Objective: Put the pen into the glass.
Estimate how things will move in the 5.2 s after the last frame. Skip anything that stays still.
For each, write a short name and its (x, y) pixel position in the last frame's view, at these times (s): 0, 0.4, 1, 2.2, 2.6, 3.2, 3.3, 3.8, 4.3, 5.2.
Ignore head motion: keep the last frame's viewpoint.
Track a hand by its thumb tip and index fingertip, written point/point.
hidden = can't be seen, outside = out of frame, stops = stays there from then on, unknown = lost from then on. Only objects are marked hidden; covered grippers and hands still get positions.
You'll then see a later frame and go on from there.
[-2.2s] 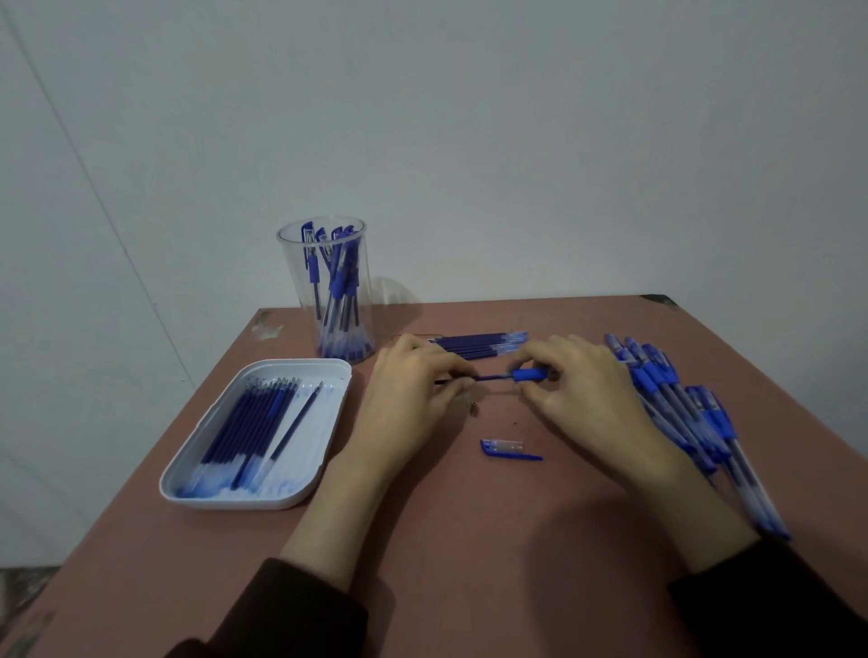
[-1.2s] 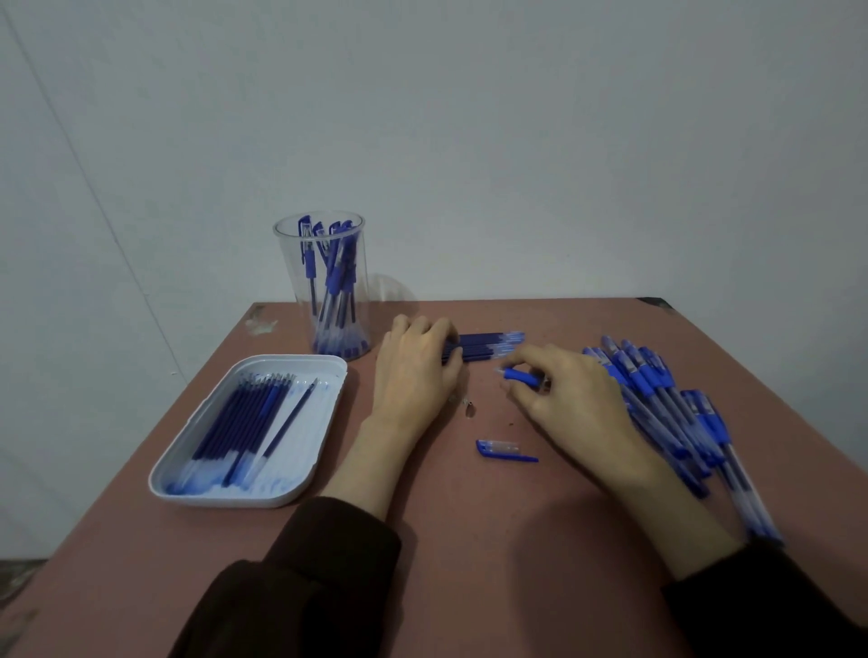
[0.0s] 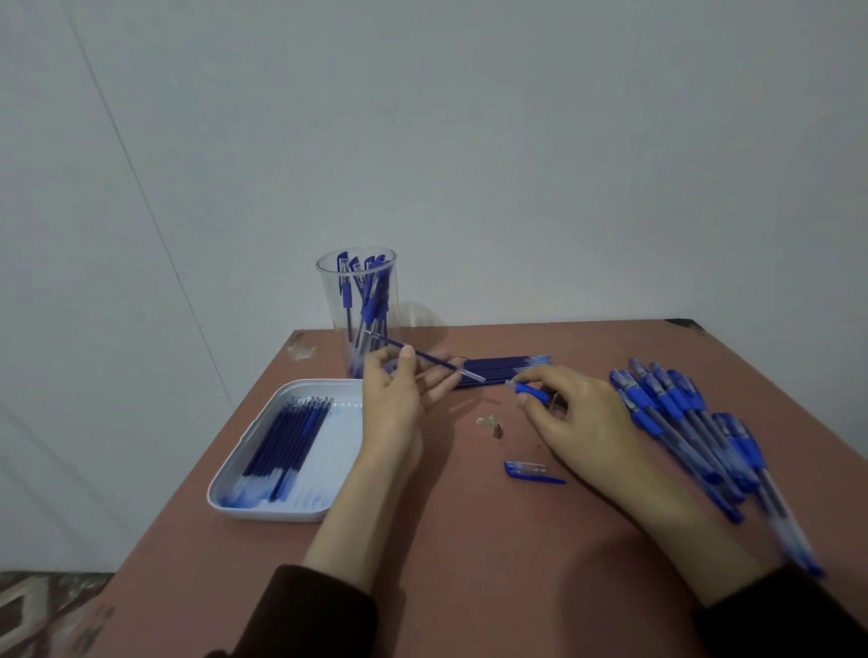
blue gel pen: (547, 399) (542, 402) (544, 401) (558, 385) (556, 400) (543, 402) (543, 400) (542, 397) (546, 418) (561, 398)
clear pen cap with blue clip: (532, 472) (532, 472) (532, 472) (532, 472) (532, 472) (532, 472) (532, 472) (532, 472) (532, 472) (478, 400)
blue ink refill: (425, 355) (441, 362) (444, 363) (528, 353) (509, 377) hidden hidden hidden hidden hidden
small metal pen tip cone: (496, 430) (496, 430) (496, 430) (498, 429) (482, 371) (496, 375) (493, 370) (499, 359) (498, 370) (510, 397)
left hand: (406, 344)/(410, 347) (419, 346)/(422, 347) (422, 349)/(427, 350) (504, 420)/(506, 416) (485, 376)/(486, 363) (502, 370)/(482, 341) (498, 368)/(485, 347) (494, 365)/(501, 358) (509, 370)/(519, 370) (486, 399)/(491, 389)
right hand: (523, 396)/(512, 386) (516, 397)/(504, 389) (515, 399)/(506, 386) (538, 364)/(523, 361) (521, 390)/(511, 383) (506, 386)/(501, 386) (507, 379)/(499, 379) (516, 371)/(506, 371) (515, 383)/(497, 398) (535, 404)/(522, 395)

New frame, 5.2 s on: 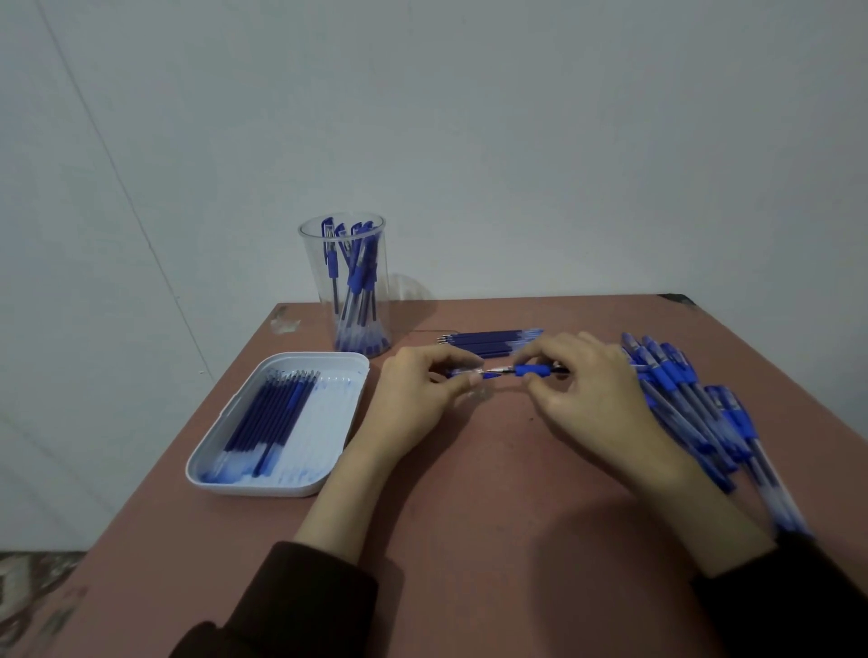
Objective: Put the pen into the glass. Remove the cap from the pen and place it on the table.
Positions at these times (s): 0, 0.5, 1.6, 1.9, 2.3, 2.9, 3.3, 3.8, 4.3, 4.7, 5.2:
blue gel pen: (556, 370) (543, 378) (520, 367) (384, 264) (327, 217) (352, 277) hidden hidden hidden hidden hidden
blue gel pen: (682, 435) (682, 435) (682, 435) (682, 435) (682, 435) (682, 435) (682, 435) (658, 409) (615, 366) (564, 388) (570, 378)
clear pen cap with blue clip: (471, 373) (479, 382) (471, 347) (320, 231) (315, 151) hidden hidden hidden hidden hidden hidden
clear pen cap with blue clip: hidden hidden hidden hidden hidden hidden hidden hidden (557, 344) (505, 380) (504, 372)
left hand: (478, 372)/(483, 361) (496, 382)/(498, 368) (487, 361)/(483, 341) (337, 235)/(324, 210) (317, 162)/(302, 112) (364, 208)/(343, 234) (446, 237)/(453, 242) (504, 360)/(515, 347) (488, 352)/(502, 344) (499, 358)/(512, 352) (502, 367)/(507, 358)
right hand: (528, 376)/(515, 368) (512, 383)/(496, 369) (501, 363)/(492, 353) (488, 377)/(488, 342) (477, 387)/(478, 357) (478, 388)/(477, 363) (529, 359)/(523, 343) (618, 366)/(629, 373) (561, 349)/(561, 348) (504, 381)/(491, 362) (517, 381)/(516, 355)

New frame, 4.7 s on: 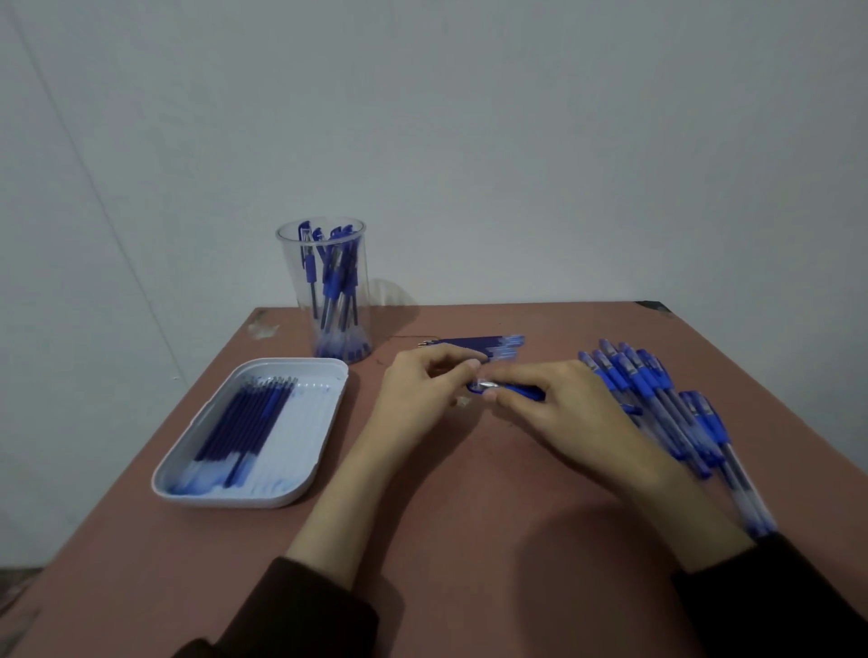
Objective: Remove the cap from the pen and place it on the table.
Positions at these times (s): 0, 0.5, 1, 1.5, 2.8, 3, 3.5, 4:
blue gel pen: (538, 395) (545, 385) (547, 371) (508, 398) (526, 378) (538, 371) stops
clear pen cap with blue clip: (484, 387) (482, 379) (503, 441) stops
blue ink refill: hidden hidden hidden hidden (477, 355) (495, 345) (490, 349) (478, 366)
small metal pen tip cone: hidden (513, 374) (503, 342) (476, 333) (423, 349) (436, 367) (469, 413) (462, 415)
left hand: (478, 364)/(491, 358) (481, 373)/(486, 364) (504, 405)/(506, 396) (483, 343)/(498, 339) (440, 326)/(433, 343) (478, 401)/(475, 388) (482, 421)/(485, 398) (456, 362)/(460, 347)
right hand: (483, 388)/(470, 368) (495, 387)/(495, 361) (508, 360)/(502, 347) (485, 351)/(470, 376) (493, 369)/(490, 362) (504, 357)/(504, 346) (502, 362)/(502, 356) (507, 374)/(497, 360)

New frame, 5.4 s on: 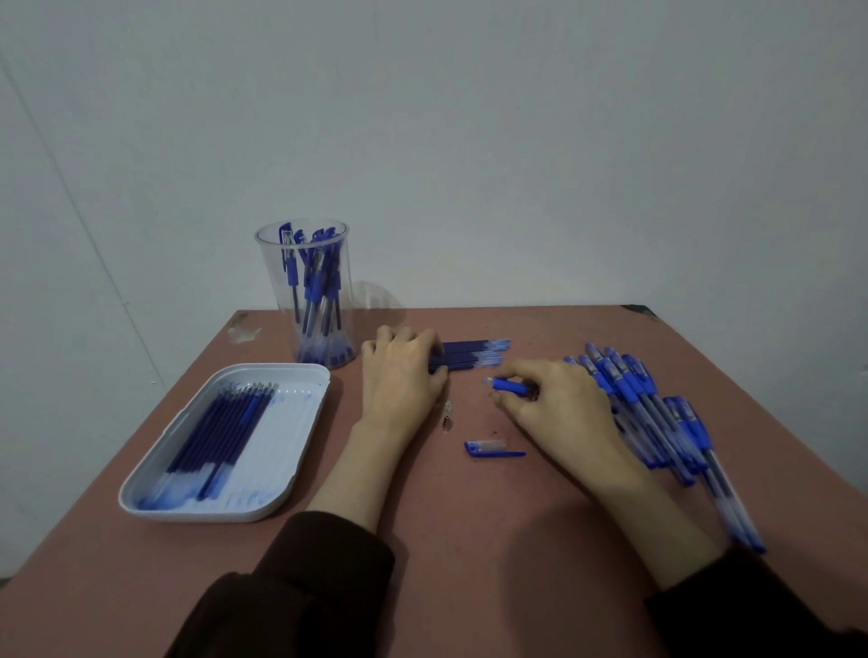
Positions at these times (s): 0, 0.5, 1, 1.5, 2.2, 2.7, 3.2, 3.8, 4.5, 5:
blue gel pen: (526, 391) (480, 396) (474, 402) (486, 388) (498, 388) (498, 389) (524, 363) (510, 387) (499, 390) (497, 386)
blue ink refill: (458, 366) (424, 383) stops
blue ink refill: (233, 448) (243, 436) (251, 424) (372, 346) (394, 347) (416, 351) (491, 318) (451, 359) hidden hidden
small metal pen tip cone: (446, 422) (446, 422) (446, 422) (446, 422) (446, 422) (446, 422) (449, 422) (423, 347) (441, 352) (454, 338)
left hand: (445, 357)/(436, 344) (337, 353)/(345, 341) (243, 421)/(242, 430) (373, 340)/(373, 321) (385, 337)/(381, 326) (415, 346)/(413, 336) (458, 432)/(458, 415) (430, 353)/(434, 344) (460, 343)/(467, 335) (457, 337)/(457, 335)
right hand: (500, 386)/(491, 379) (459, 396)/(439, 377) (457, 407)/(440, 403) (467, 389)/(453, 372) (479, 386)/(464, 371) (468, 386)/(461, 369) (504, 341)/(489, 336) (473, 378)/(464, 361) (465, 366)/(447, 381) (474, 356)/(456, 366)

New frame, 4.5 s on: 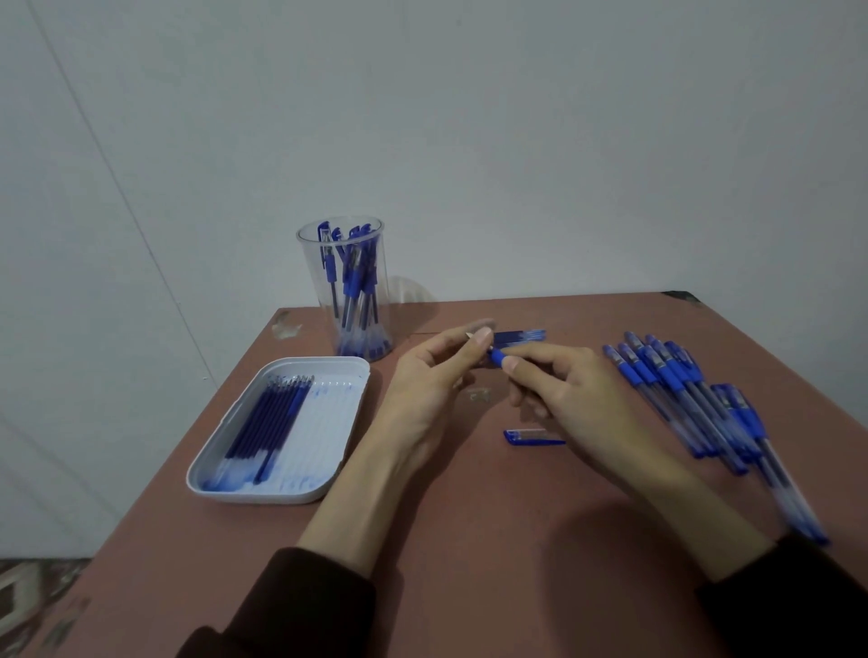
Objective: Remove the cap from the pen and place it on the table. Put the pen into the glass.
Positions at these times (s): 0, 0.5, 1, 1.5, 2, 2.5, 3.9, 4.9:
blue gel pen: (538, 379) (536, 375) (539, 397) (562, 377) (552, 365) (545, 372) (286, 134) hidden
clear pen cap with blue clip: (530, 437) (530, 437) (530, 437) (532, 438) (472, 367) (479, 377) (243, 62) hidden
small metal pen tip cone: (479, 342) (491, 327) (490, 337) (515, 315) (500, 361) hidden hidden hidden
left hand: (499, 332)/(504, 325) (495, 327)/(494, 325) (492, 337)/(513, 342) (563, 449)/(553, 419) (492, 374)/(497, 358) (504, 383)/(508, 362) (272, 93)/(267, 87) (414, 212)/(410, 210)
right hand: (503, 355)/(486, 370) (512, 345)/(495, 355) (511, 359)/(482, 378) (536, 339)/(516, 344) (524, 366)/(512, 357) (522, 373)/(508, 364) (485, 384)/(464, 351) (499, 379)/(478, 358)

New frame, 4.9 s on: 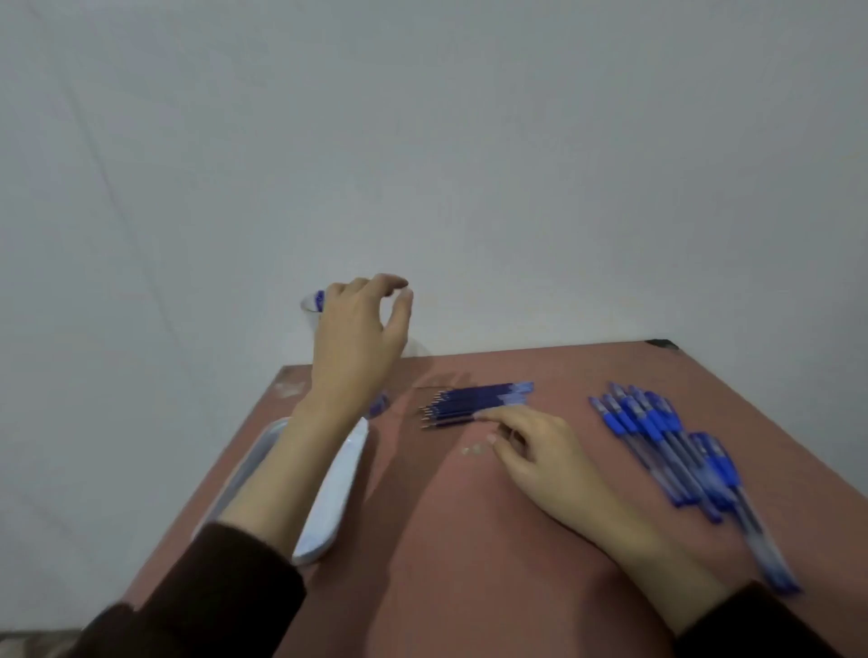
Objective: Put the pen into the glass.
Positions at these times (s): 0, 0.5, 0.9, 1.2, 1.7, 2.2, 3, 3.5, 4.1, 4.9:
blue gel pen: (753, 520) (753, 520) (786, 507) (670, 399) (549, 452) (565, 431) (529, 437) (535, 431) (536, 436) (561, 426)
clear pen cap with blue clip: hidden (718, 457) (722, 452) (613, 379) (501, 438) (527, 485) (519, 487) stops
small metal pen tip cone: hidden hidden hidden hidden hidden (516, 401) (474, 404) (485, 409) (480, 423) (493, 472)
left hand: (407, 288)/(404, 283) (539, 434)/(544, 411) (527, 432)/(537, 408) (495, 420)/(505, 400) (486, 433)/(498, 427) (519, 484)/(515, 481) (489, 401)/(479, 388) (486, 411)/(472, 375) (483, 411)/(484, 404) (500, 481)/(507, 443)
right hand: (490, 435)/(470, 415) (731, 440)/(749, 442) (713, 449)/(756, 456) (638, 391)/(625, 375) (492, 439)/(484, 420) (527, 418)/(525, 409) (488, 418)/(481, 414) (495, 420)/(492, 413) (500, 431)/(496, 416) (523, 413)/(522, 400)

